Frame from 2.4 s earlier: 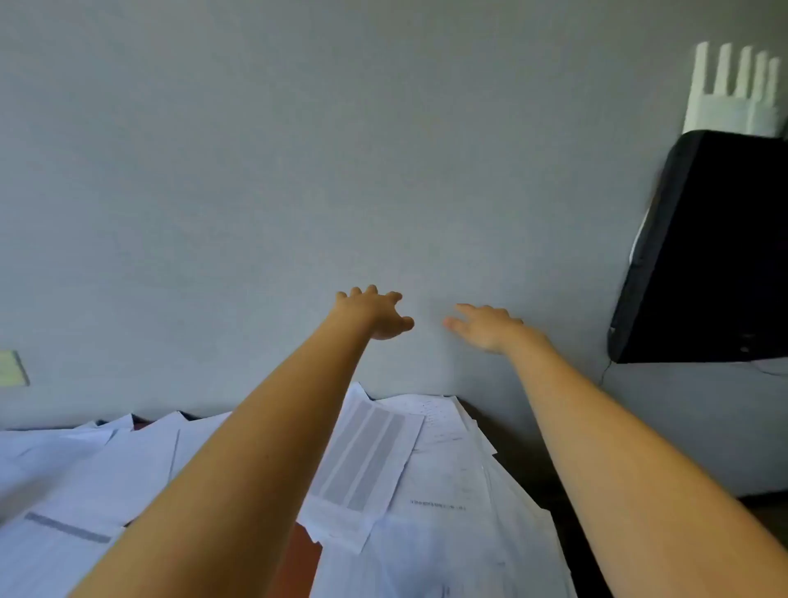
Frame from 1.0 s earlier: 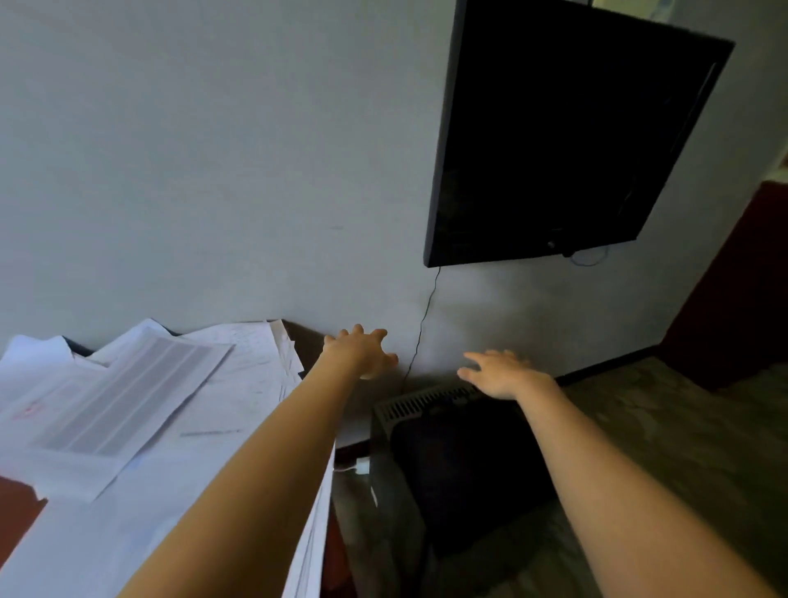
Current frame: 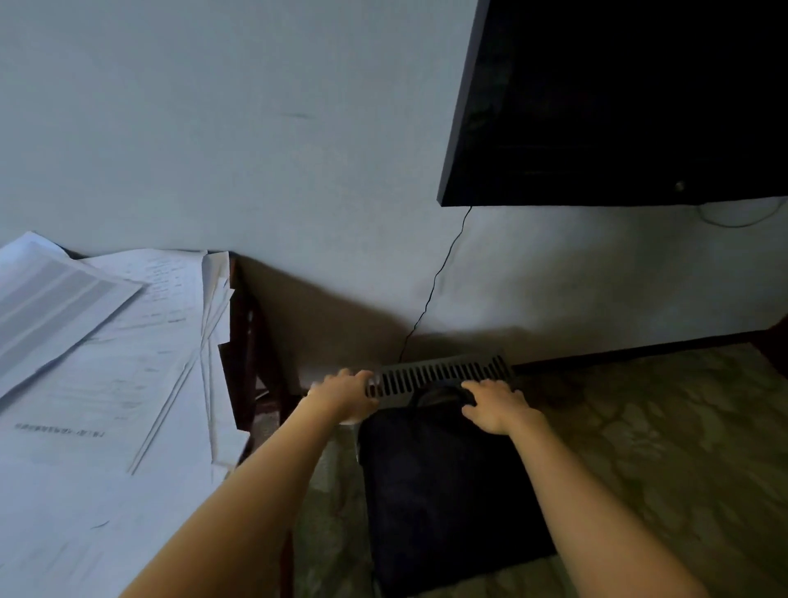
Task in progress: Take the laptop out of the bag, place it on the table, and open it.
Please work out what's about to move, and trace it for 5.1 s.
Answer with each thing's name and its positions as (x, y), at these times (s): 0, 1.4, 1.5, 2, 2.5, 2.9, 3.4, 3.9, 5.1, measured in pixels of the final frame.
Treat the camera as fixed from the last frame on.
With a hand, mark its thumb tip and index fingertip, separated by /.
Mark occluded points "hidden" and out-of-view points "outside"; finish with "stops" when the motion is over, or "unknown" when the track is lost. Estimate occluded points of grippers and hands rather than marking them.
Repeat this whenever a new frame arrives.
black laptop bag: (453, 491) (472, 485) (477, 480) (475, 441) (477, 442) (493, 418) (493, 422) (499, 429) (491, 420)
left hand: (379, 400)/(370, 370) (403, 422)/(396, 423) (410, 427)/(408, 430) (417, 418)/(422, 418) (413, 432)/(406, 423) (382, 450)/(359, 397) (350, 436)/(353, 444) (421, 408)/(410, 427) (487, 400)/(483, 415)
right hand: (463, 404)/(463, 379) (457, 382)/(463, 381) (469, 390)/(477, 386) (501, 406)/(511, 400) (492, 357)/(474, 333) (417, 435)/(403, 388) (416, 435)/(400, 391) (403, 422)/(401, 406) (560, 363)/(549, 359)

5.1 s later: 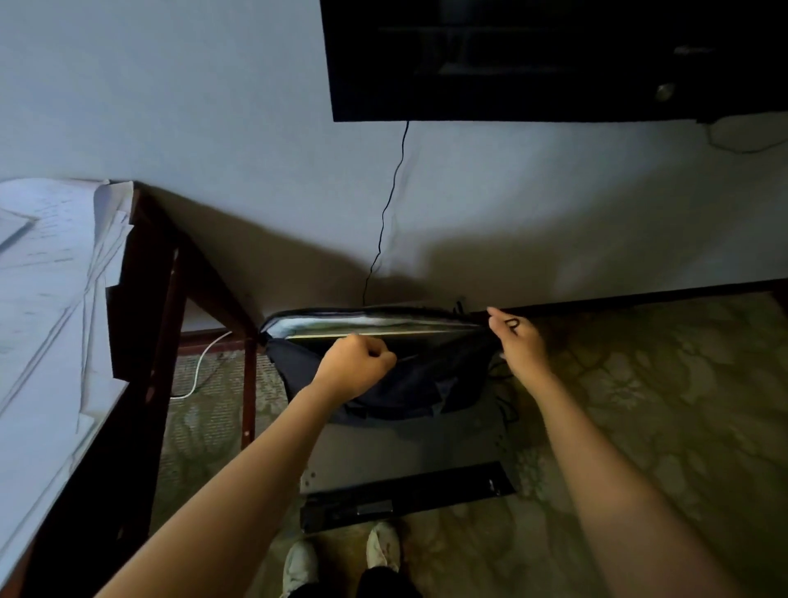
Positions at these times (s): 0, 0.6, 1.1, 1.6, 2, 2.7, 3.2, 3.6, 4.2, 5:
black laptop bag: (400, 376) (405, 389) (393, 392) (405, 407) (424, 433) (412, 440) (409, 430) (409, 430) (409, 430) hidden
silver HP laptop: (384, 335) (384, 335) (379, 347) (389, 357) (405, 357) (418, 307) (410, 281) (346, 239) (78, 299) outside
left hand: (389, 356)/(381, 372) (402, 373)/(395, 380) (377, 402)/(376, 384) (384, 399)/(384, 386) (406, 414)/(398, 398) (385, 379)/(383, 364) (397, 329)/(369, 315) (343, 267)/(313, 281) (49, 319)/outside outside
right hand: (490, 316)/(484, 311) (501, 334)/(519, 332) (395, 361)/(385, 330) (401, 366)/(393, 352) (416, 369)/(425, 354) (430, 285)/(444, 278) (423, 254)/(429, 248) (374, 186)/(399, 183) (148, 208)/(172, 201) outside

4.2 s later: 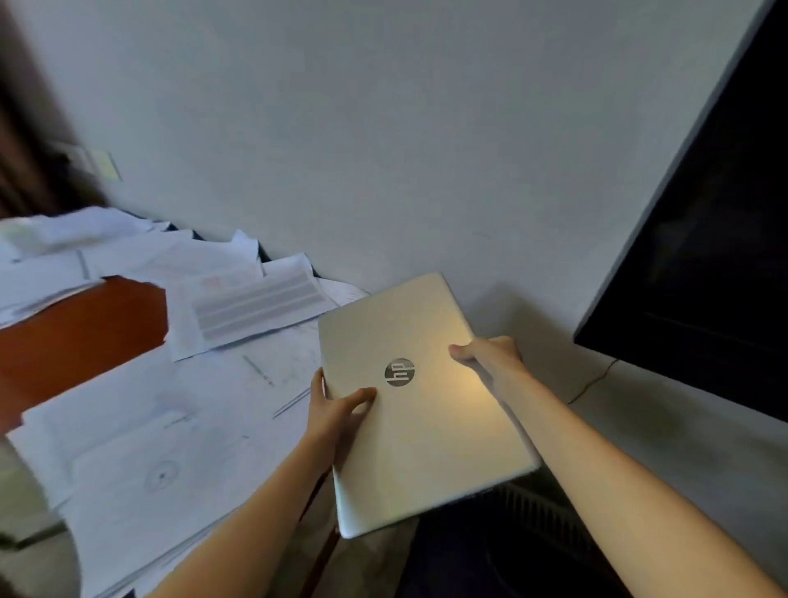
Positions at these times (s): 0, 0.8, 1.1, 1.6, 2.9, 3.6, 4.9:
silver HP laptop: (416, 397) (95, 390) (6, 398) (21, 357) (62, 326) (62, 330) (70, 332)
left hand: (380, 393)/(343, 366) (25, 399)/outside outside outside (29, 343)/outside (24, 347)/outside (119, 293)/(136, 288)
right hand: (448, 354)/(458, 354) (152, 344)/(172, 314) (81, 355)/(76, 336) (74, 326)/(94, 308) (101, 303)/(108, 287) (105, 301)/(112, 287) (115, 301)/(144, 285)

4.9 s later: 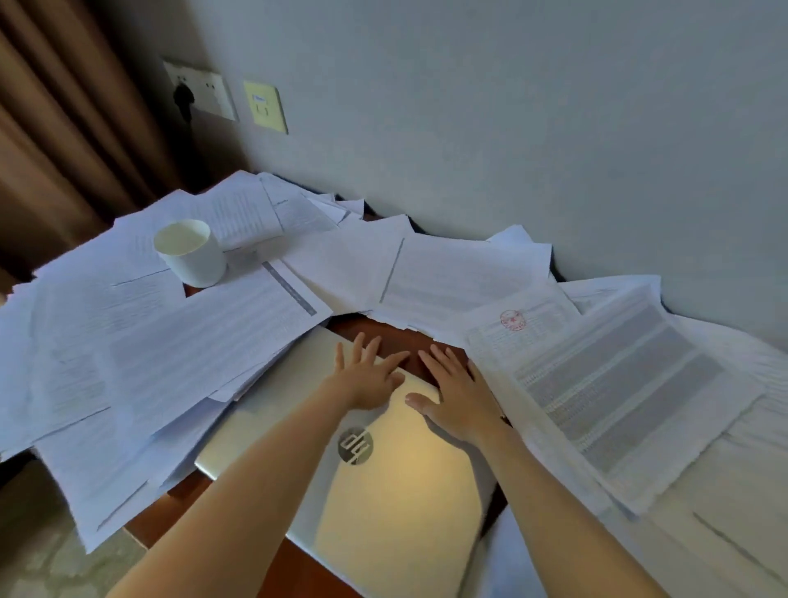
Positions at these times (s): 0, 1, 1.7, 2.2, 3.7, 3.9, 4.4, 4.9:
silver HP laptop: (363, 454) (362, 436) (334, 470) (362, 455) (320, 496) stops
left hand: (401, 370)/(404, 347) (398, 440)/(414, 399) outside/(442, 548) (304, 428)/(300, 381) (236, 420)/(249, 378) (233, 442)/(240, 386) (240, 458)/(253, 398) (250, 496)/(253, 401)
right hand: (407, 389)/(421, 345) (470, 444)/(479, 410) (519, 538)/(522, 513) (458, 507)/(480, 498) (279, 518)/(306, 466) (298, 516)/(322, 489) (252, 565)/(301, 461) (289, 522)/(319, 488)

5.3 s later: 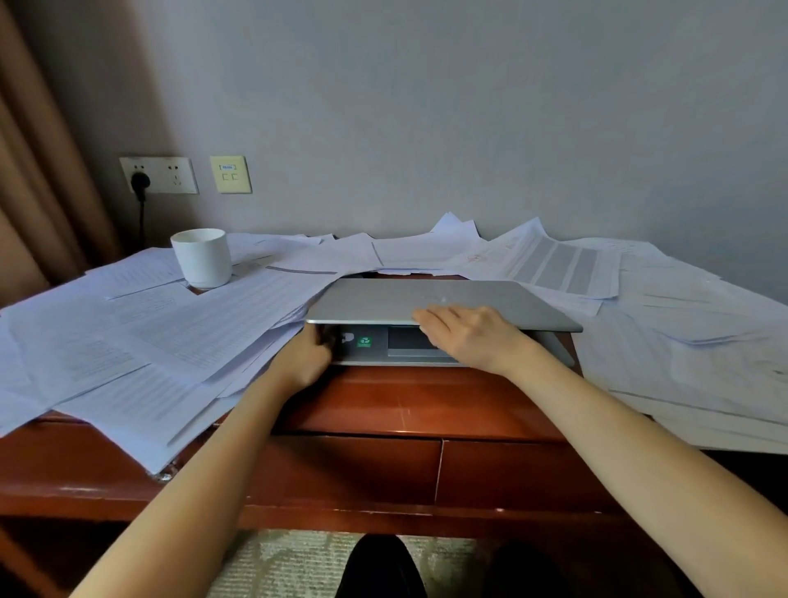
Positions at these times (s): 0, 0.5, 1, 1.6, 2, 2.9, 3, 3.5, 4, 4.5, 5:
silver HP laptop: (437, 318) (431, 308) (435, 288) (428, 277) stops
left hand: (332, 340)/(324, 306) (343, 330)/(341, 310) (335, 309)/(341, 280) (336, 295)/(349, 274) (333, 298)/(344, 273) (336, 292)/(340, 273) (336, 293)/(339, 273) (339, 293)/(345, 279) (335, 310)/(350, 283) (407, 303)/(398, 283) (502, 293)/(489, 276)
right hand: (425, 314)/(418, 309) (456, 266)/(432, 257) (436, 196)/(434, 207) (443, 152)/(449, 161) (439, 174)/(455, 138) (427, 197)/(441, 160) (427, 199)/(440, 161) (468, 246)/(476, 215) (487, 303)/(496, 287) (508, 314)/(515, 294) (546, 294)/(556, 278)

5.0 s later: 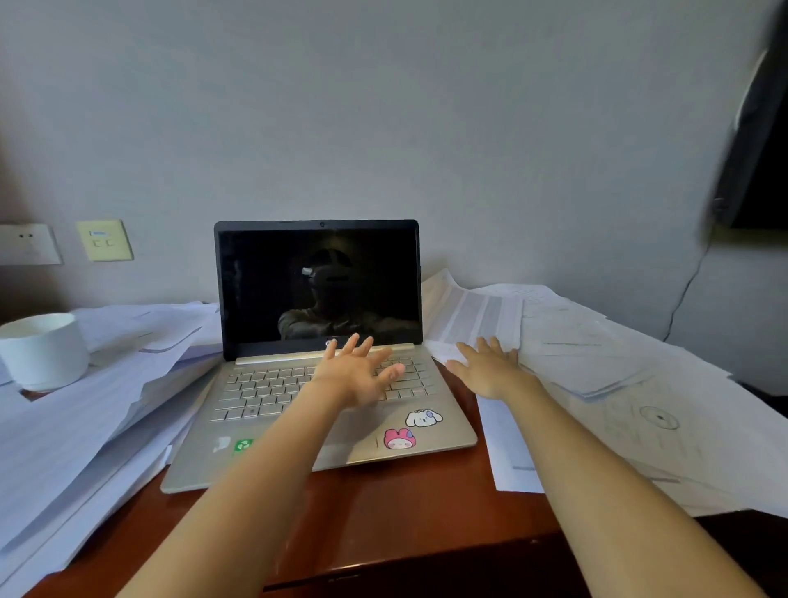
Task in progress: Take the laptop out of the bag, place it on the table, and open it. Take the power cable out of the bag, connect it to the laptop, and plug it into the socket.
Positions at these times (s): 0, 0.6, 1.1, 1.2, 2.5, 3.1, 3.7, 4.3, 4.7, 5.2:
left hand: (402, 364)/(391, 344) (478, 306)/(469, 293) (520, 265)/(513, 249) (539, 256)/(530, 241) outside (736, 323)/(713, 316) (757, 392)/(722, 384) (728, 415)/(691, 408) (737, 415)/(702, 406) (747, 371)/(719, 367)
right hand: (449, 358)/(459, 337) (470, 311)/(479, 300) (538, 279)/(545, 274) (564, 274)/(569, 271) outside outside/(769, 345) outside/(775, 385) (772, 416)/(737, 405) (755, 415)/(721, 399) outside/(777, 397)

